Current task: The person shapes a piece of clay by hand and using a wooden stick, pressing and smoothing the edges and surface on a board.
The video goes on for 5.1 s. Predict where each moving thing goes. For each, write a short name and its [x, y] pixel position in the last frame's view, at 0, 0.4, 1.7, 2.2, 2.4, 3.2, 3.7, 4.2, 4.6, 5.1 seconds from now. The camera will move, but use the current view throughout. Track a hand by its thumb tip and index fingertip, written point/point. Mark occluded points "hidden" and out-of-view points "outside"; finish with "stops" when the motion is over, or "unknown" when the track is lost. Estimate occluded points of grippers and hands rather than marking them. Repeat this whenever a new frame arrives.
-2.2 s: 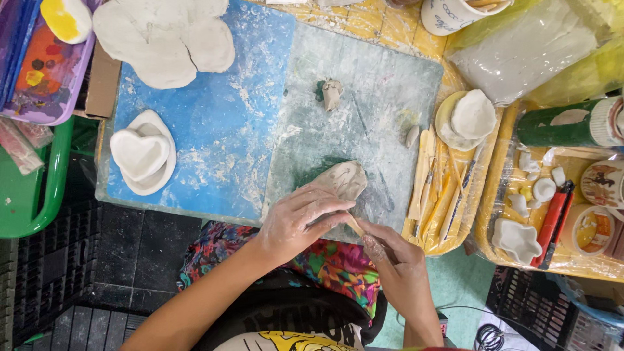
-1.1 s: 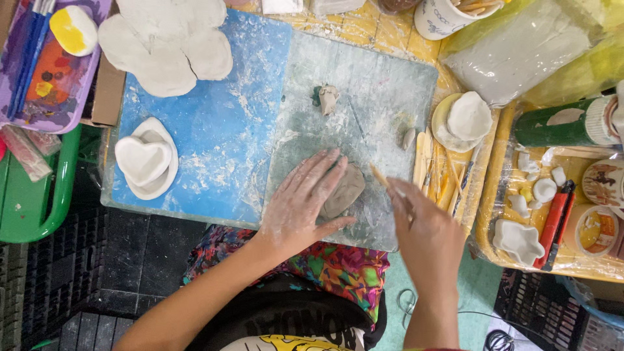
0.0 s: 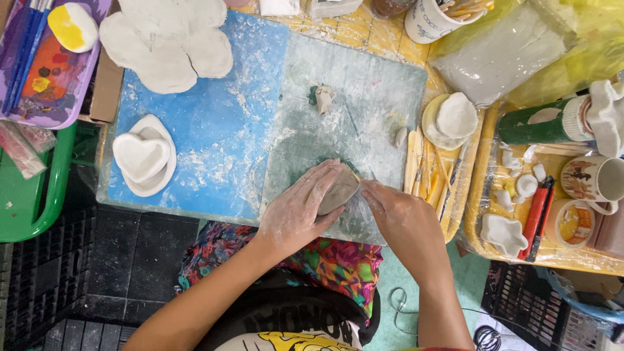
flat wooden sculpting stick: [357, 177] [359, 182] [365, 187] [352, 195] [346, 202] [346, 212] [362, 211] [366, 222] [367, 212] [365, 206]
left hand: [341, 210]/[340, 169] [341, 211]/[355, 183] [345, 215]/[345, 185] [344, 212]/[329, 193] [343, 217]/[332, 188] [342, 220]/[338, 181] [356, 224]/[350, 184] [331, 190]/[330, 178] [345, 185]/[349, 171] [337, 199]/[346, 176]
right hand: [366, 197]/[365, 184] [366, 207]/[365, 191] [374, 210]/[376, 194] [363, 230]/[360, 203] [355, 236]/[353, 212] [359, 238]/[357, 219] [375, 230]/[370, 215] [377, 243]/[375, 228] [375, 235]/[377, 219] [372, 228]/[373, 212]

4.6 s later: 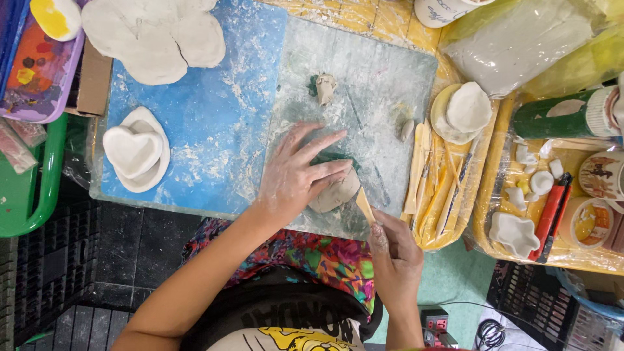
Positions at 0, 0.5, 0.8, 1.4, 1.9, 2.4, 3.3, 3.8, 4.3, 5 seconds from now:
flat wooden sculpting stick: [367, 208] [365, 202] [366, 199] [369, 177] [351, 168] [350, 168] [359, 185] [362, 192] [363, 182] [377, 175]
left hand: [344, 181]/[348, 166] [336, 195]/[346, 171] [336, 203]/[341, 172] [333, 219]/[327, 159] [332, 215]/[321, 162] [331, 214]/[322, 162] [332, 213]/[323, 162] [331, 212]/[327, 162] [329, 214]/[327, 164] [338, 211]/[326, 163]
right hand: [374, 232]/[377, 216] [372, 225]/[373, 209] [373, 221]/[375, 204] [378, 194]/[380, 179] [364, 190]/[361, 175] [360, 187]/[359, 174] [370, 211]/[366, 191] [372, 215]/[372, 198] [373, 195]/[370, 181] [383, 203]/[388, 179]

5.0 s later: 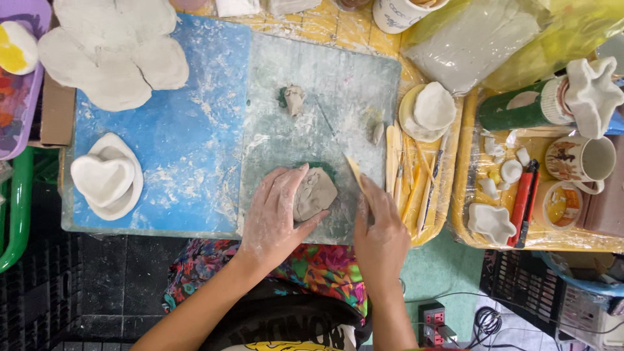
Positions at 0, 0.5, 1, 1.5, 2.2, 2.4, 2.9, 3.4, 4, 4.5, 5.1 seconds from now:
flat wooden sculpting stick: [357, 175] [343, 223] [338, 216] [337, 203] [337, 200] [348, 208] [341, 208] [329, 225] [375, 158] [364, 217] [351, 194]
left hand: [322, 214]/[304, 168] [307, 225]/[306, 163] [332, 222]/[310, 164] [307, 225]/[308, 166] [308, 231]/[305, 161] [318, 230]/[308, 165] [322, 229]/[307, 168] [315, 224]/[307, 165] [331, 220]/[303, 167] [331, 218]/[307, 159] [329, 212]/[311, 158]
right hand: [365, 202]/[367, 178] [360, 237]/[358, 227] [358, 227]/[350, 216] [351, 210]/[351, 198] [360, 203]/[355, 188] [368, 210]/[362, 197] [361, 214]/[355, 200] [348, 231]/[342, 216] [392, 183]/[386, 158] [384, 230]/[382, 218] [376, 202]/[365, 190]

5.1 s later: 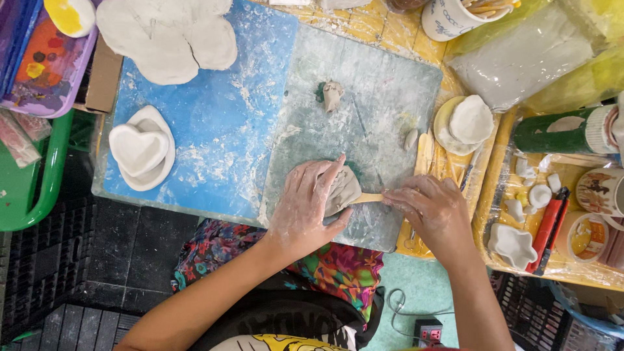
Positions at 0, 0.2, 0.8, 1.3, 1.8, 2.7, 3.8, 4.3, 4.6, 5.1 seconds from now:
flat gray clay slab: [340, 191] [341, 189] [336, 195] [331, 187] [331, 181] [333, 174] [334, 185] [334, 180] [338, 173] [334, 179]
flat wooden sculpting stick: [372, 198] [363, 184] [380, 189] [396, 193] [394, 169] [408, 174] stops
left hand: [349, 213]/[341, 156] [346, 211]/[339, 157] [309, 191]/[381, 163] [314, 205]/[293, 144] [319, 191]/[318, 146] [310, 218]/[324, 175] [328, 218]/[345, 154] [330, 215]/[350, 193] [335, 203]/[349, 179] [325, 181]/[328, 155]
right hand: [396, 209]/[387, 196] [370, 195]/[367, 183] [386, 202]/[377, 173] [351, 237]/[355, 198] [389, 180]/[400, 163] [325, 231]/[335, 181] [323, 228]/[362, 172] [381, 204]/[403, 181] [378, 199]/[400, 177] [349, 194]/[362, 178]

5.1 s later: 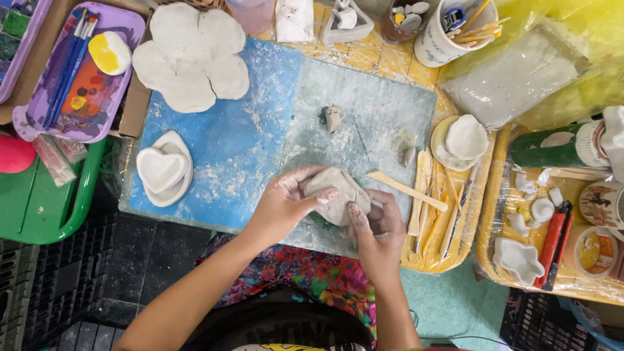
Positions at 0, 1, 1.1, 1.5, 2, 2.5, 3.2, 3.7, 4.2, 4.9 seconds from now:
flat gray clay slab: [337, 195] [349, 229] [350, 232] [349, 233] [348, 234] [349, 242] [350, 238] [349, 215] [350, 215] [338, 201]
left hand: [329, 196]/[332, 173] [342, 235]/[349, 208] [338, 237]/[345, 210] [341, 243]/[344, 222] [339, 238]/[342, 220] [343, 249]/[348, 228] [349, 247]/[354, 210] [331, 222]/[335, 178] [339, 210]/[344, 206] [342, 254]/[333, 174]
right hand: [352, 209]/[364, 194] [357, 235]/[369, 220] [358, 239]/[367, 223] [353, 243]/[364, 229] [354, 241]/[367, 228] [351, 246]/[367, 235] [358, 249]/[374, 235] [376, 231]/[399, 188] [377, 221]/[394, 194] [382, 221]/[384, 222]

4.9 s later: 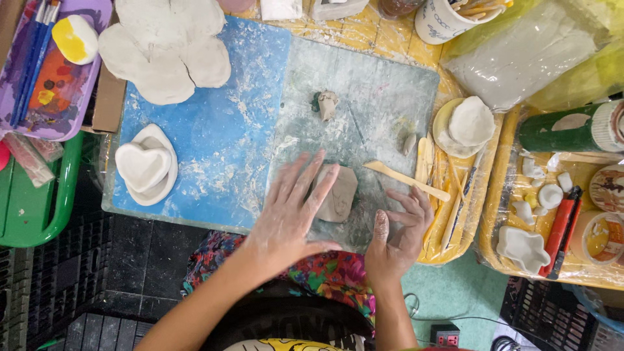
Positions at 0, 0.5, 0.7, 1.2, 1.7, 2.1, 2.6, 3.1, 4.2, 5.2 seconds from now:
flat gray clay slab: [335, 193] [335, 189] [335, 188] [335, 187] [342, 191] [342, 194] [324, 206] [324, 207] [322, 214] [322, 214]
flat wooden sculpting stick: [408, 180] [394, 174] [399, 182] [365, 190] [366, 216] [383, 216] [348, 200] [349, 200] [373, 202] [373, 202]
left hand: [341, 248]/[329, 165] [342, 230]/[332, 156] [328, 226]/[322, 158] [328, 222]/[320, 157] [352, 222]/[350, 154] [356, 215]/[350, 151] [330, 231]/[317, 178] [338, 226]/[316, 184] [339, 177]/[350, 145] [331, 204]/[323, 155]
right hand: [383, 212]/[386, 213] [401, 192]/[407, 178] [408, 205]/[412, 195] [372, 219]/[376, 197] [374, 240]/[380, 225] [388, 237]/[394, 220] [351, 241]/[356, 212] [363, 233]/[359, 208] [402, 164]/[413, 160] [369, 192]/[366, 177]

